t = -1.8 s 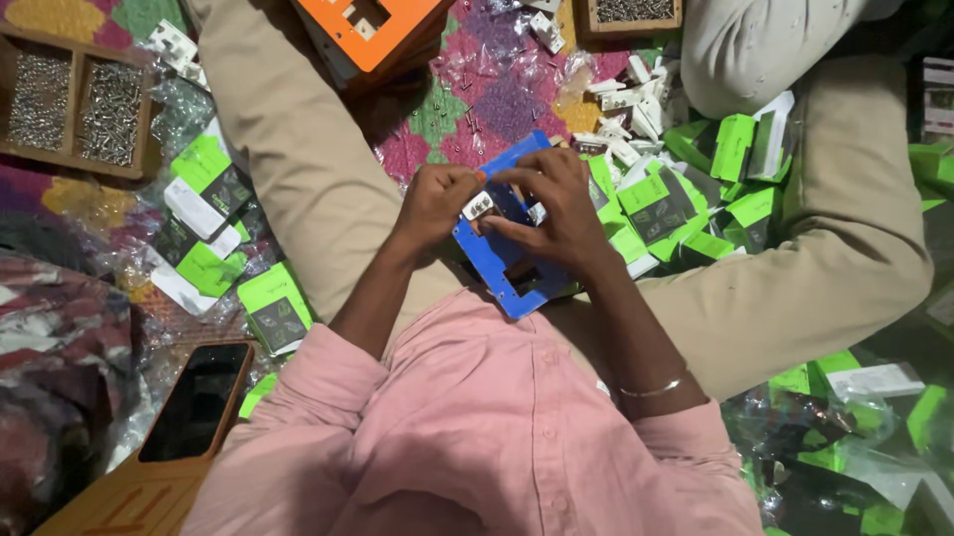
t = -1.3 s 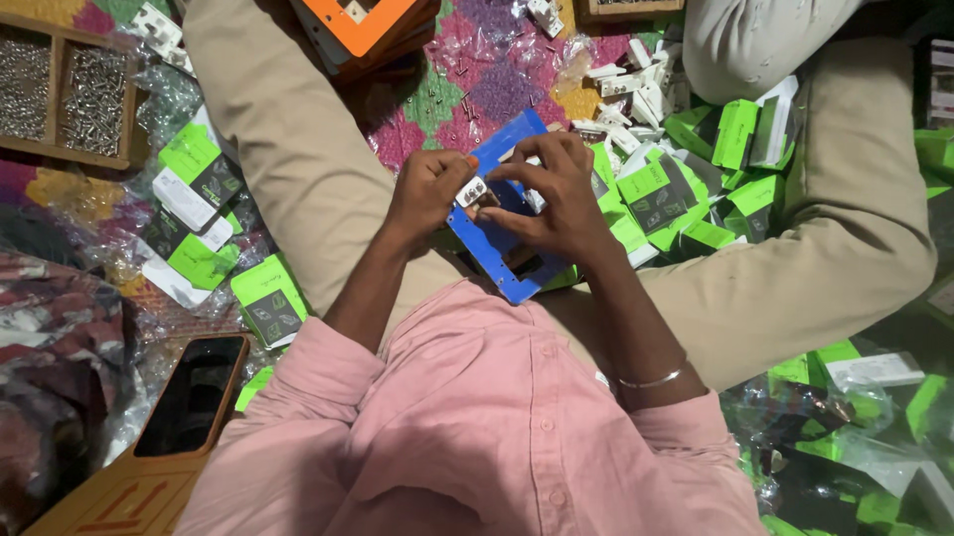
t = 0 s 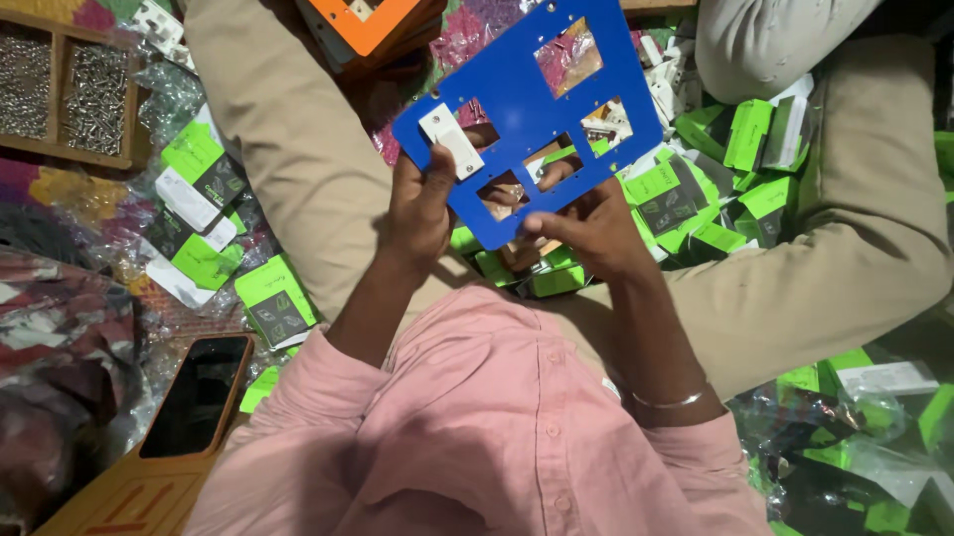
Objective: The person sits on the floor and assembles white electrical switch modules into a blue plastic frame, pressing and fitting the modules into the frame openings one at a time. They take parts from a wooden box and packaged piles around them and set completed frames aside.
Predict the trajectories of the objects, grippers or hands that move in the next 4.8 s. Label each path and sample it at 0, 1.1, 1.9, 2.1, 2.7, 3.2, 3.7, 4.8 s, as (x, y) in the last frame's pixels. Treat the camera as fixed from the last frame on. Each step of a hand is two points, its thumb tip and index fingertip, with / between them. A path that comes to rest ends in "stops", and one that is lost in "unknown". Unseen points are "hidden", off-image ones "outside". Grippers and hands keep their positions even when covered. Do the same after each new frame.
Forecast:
blue plastic switch frame: (528, 116) (454, 105) (472, 121) (484, 127) (497, 145) (538, 157) (545, 170) (535, 211)
white switch module: (450, 141) (378, 126) (403, 127) (413, 131) (438, 138) (489, 166) (490, 173) (488, 181)
white switch module: hidden hidden hidden (624, 121) (626, 146) (537, 147) (518, 164) (509, 178)
left hand: (439, 148)/(468, 135) (333, 120)/(370, 90) (361, 120)/(388, 79) (371, 121)/(403, 90) (401, 123)/(442, 120) (468, 158)/(484, 136) (496, 177)/(500, 159) (506, 182)/(507, 170)
right hand: (536, 225)/(546, 182) (640, 121)/(650, 99) (621, 160)/(629, 130) (631, 148)/(645, 118) (616, 170)/(638, 131) (529, 173)/(552, 148) (516, 189)/(529, 165) (516, 217)/(520, 154)

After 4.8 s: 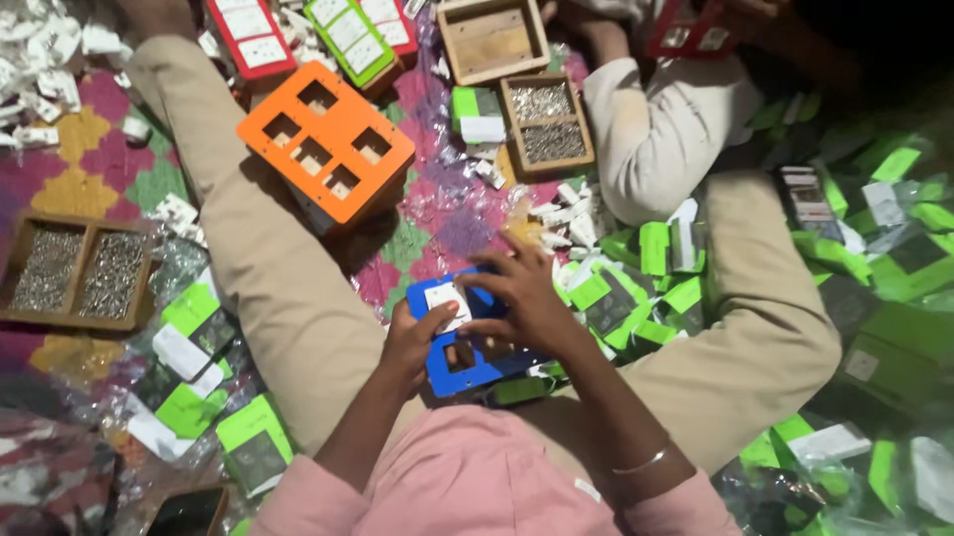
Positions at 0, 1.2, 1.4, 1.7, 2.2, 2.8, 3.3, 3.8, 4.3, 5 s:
blue plastic switch frame: (483, 328) (487, 324) (485, 322) (486, 321) (488, 322) (486, 314) (465, 319) (469, 321) (477, 313) (499, 311)
white switch module: (440, 307) (445, 304) (445, 302) (445, 301) (447, 300) (442, 298) (418, 312) (423, 315) (435, 305) (462, 305)
white switch module: (456, 302) (462, 300) (463, 298) (464, 298) (466, 299) (462, 295) (435, 307) (441, 310) (453, 301) (477, 300)
small metal screw: hidden hidden hidden hidden hidden hidden hidden hidden (509, 217) (476, 290)
left hand: (454, 306)/(455, 295) (462, 303)/(460, 292) (444, 282)/(458, 288) (441, 279)/(459, 286) (458, 300)/(461, 290) (458, 310)/(457, 287) (435, 324)/(432, 304) (439, 327)/(437, 309) (453, 320)/(452, 303) (476, 320)/(469, 284)
right hand: (466, 334)/(462, 282) (466, 331)/(467, 279) (465, 329)/(469, 277) (465, 331)/(469, 276) (467, 324)/(468, 276) (494, 292)/(501, 235) (546, 150)/(551, 146) (544, 135)/(551, 138) (518, 224)/(515, 212) (488, 298)/(480, 286)

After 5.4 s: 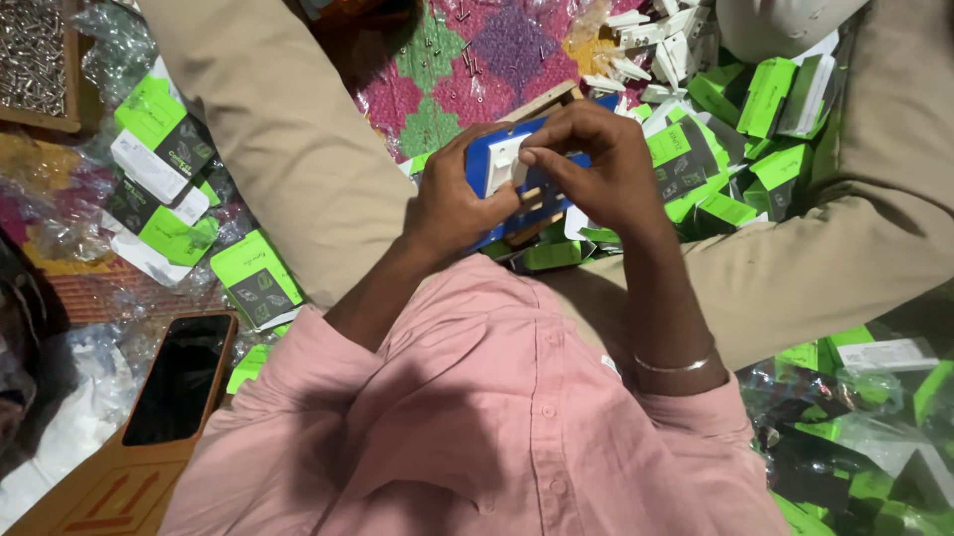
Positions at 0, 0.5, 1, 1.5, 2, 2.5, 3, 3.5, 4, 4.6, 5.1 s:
blue plastic switch frame: (540, 174) (535, 194) (509, 187) (510, 188) (512, 164) (518, 160) (512, 164) (514, 163) (514, 167) (518, 165) (526, 159)
white switch module: (496, 167) (493, 168) (458, 167) (461, 167) (459, 148) (465, 143) (464, 147) (470, 143) (473, 147) (477, 144) (481, 138)
white switch module: (516, 161) (515, 167) (483, 165) (484, 164) (482, 144) (491, 139) (488, 142) (492, 141) (496, 143) (499, 142) (505, 134)
small metal screw: (520, 149) (517, 147) (480, 145) (481, 145) (477, 122) (487, 118) (485, 123) (489, 121) (493, 125) (498, 124) (504, 118)
small metal screw: hidden hidden hidden hidden (528, 131) (498, 166) (493, 173) (498, 172) (499, 170) (498, 168) (505, 162)
left hand: (511, 186)/(507, 127) (506, 193)/(511, 151) (479, 188)/(475, 161) (481, 189)/(476, 163) (479, 170)/(474, 139) (488, 160)/(484, 132) (483, 165)/(480, 137) (486, 164)/(483, 138) (490, 165)/(486, 141) (490, 163)/(488, 142) (496, 154)/(493, 134)
right hand: (528, 158)/(536, 148) (533, 149)/(543, 118) unknown

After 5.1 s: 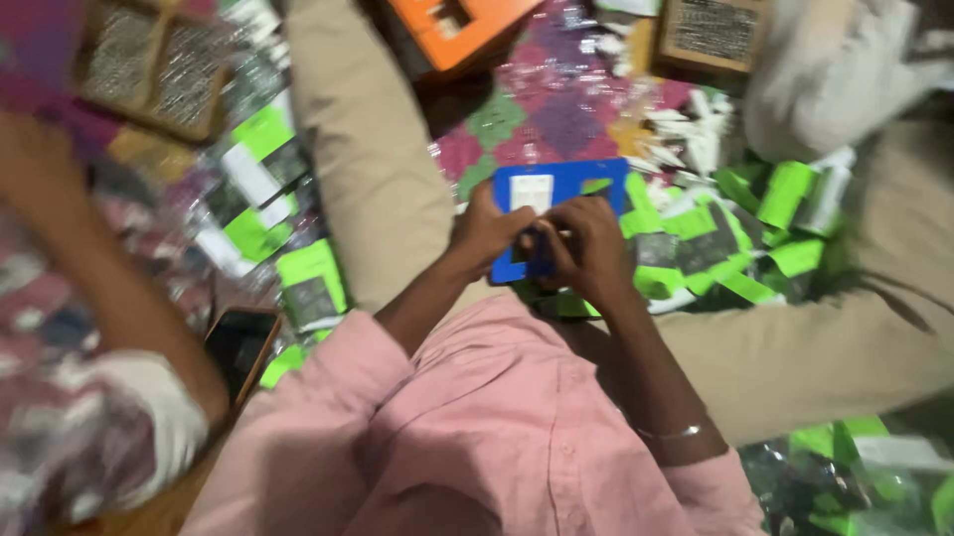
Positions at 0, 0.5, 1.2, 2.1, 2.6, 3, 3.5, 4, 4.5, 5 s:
blue plastic switch frame: (558, 219) (563, 218) (565, 217) (554, 220) (558, 221) (555, 218) (561, 211) (602, 219) (601, 233) (572, 154)
white switch module: (520, 195) (528, 194) (530, 192) (515, 196) (517, 198) (515, 197) (508, 181) (541, 192) (540, 209) (545, 219)
white switch module: (541, 195) (547, 193) (549, 190) (536, 196) (537, 198) (536, 197) (532, 182) (565, 191) (562, 207) (560, 205)
small metal screw: (543, 180) (548, 176) (550, 174) (537, 181) (539, 180) (538, 179) (533, 161) hidden hidden hidden
left hand: (531, 210)/(531, 194) (540, 204)/(543, 187) (536, 199)/(539, 186) (522, 204)/(521, 190) (523, 207)/(526, 189) (521, 206)/(524, 187) (521, 198)/(516, 135) (541, 295)/(569, 215) (543, 258)/(565, 226) (539, 217)/(543, 193)
right hand: (543, 227)/(549, 222) (548, 220)/(553, 216) (545, 220)/(550, 215) (535, 223)/(552, 225) (537, 226)/(579, 215) (534, 220)/(582, 194) (641, 173)/(624, 190) (671, 173)/(656, 201) (663, 181)/(644, 204) (658, 160)/(647, 163)

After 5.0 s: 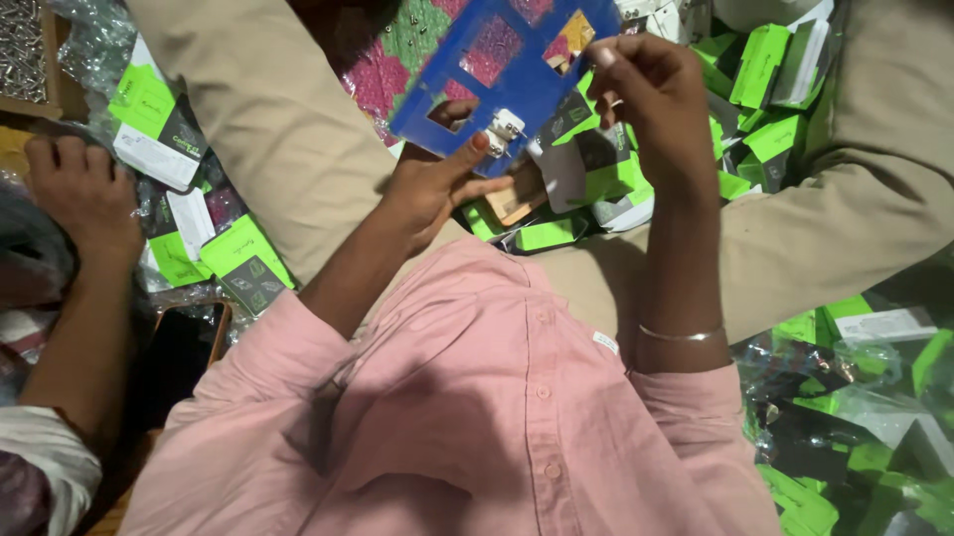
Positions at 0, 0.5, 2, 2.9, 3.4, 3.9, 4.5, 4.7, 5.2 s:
blue plastic switch frame: (510, 63) (387, 22) (358, 25) (453, 28) outside outside outside outside outside
white switch module: (493, 143) (423, 68) (404, 64) (470, 97) (440, 18) (429, 5) (436, 6) (437, 12) (446, 18)
white switch module: (507, 124) (431, 36) (405, 34) (479, 72) outside outside outside outside outside
tiny metal nut: hidden hidden hidden (500, 78) (476, 24) outside outside outside (469, 1)
left hand: (485, 142)/(487, 114) (394, 72)/(412, 48) (360, 53)/(384, 27) (438, 83)/(447, 49) outside outside outside outside outside
right hand: (603, 53)/(592, 58) outside (505, 57)/(521, 47) (505, 82)/(504, 69) outside outside outside (471, 4)/outside (473, 11)/outside

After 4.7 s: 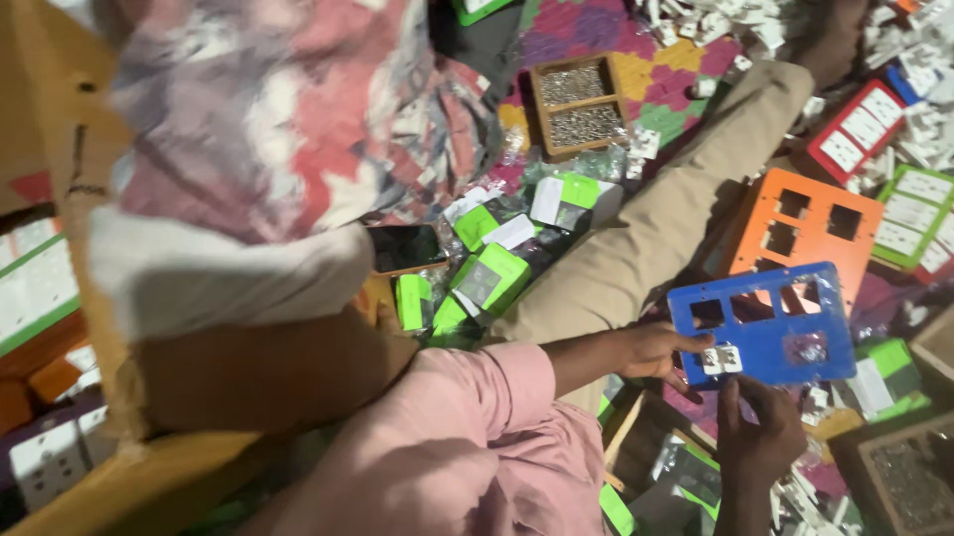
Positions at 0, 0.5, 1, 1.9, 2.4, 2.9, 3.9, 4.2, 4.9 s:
blue plastic switch frame: (762, 326) (758, 332) (762, 366) (742, 387) (738, 393) (722, 392) (714, 391) stops
white switch module: (711, 360) (709, 366) (703, 399) (697, 415) (702, 419) stops
white switch module: (730, 357) (729, 364) (723, 399) (719, 416) (724, 420) stops
tiny metal nut: (733, 375) (734, 382) (743, 421) (728, 438) stops
left hand: (723, 335)/(734, 336) (713, 343)/(727, 346) (704, 375)/(717, 371) (701, 386)/(716, 384) (706, 393)/(720, 392) stops
right hand: (728, 382)/(737, 385) (729, 387)/(740, 388) (738, 428)/(748, 428) (722, 440)/(738, 442) (725, 445)/(744, 448) stops

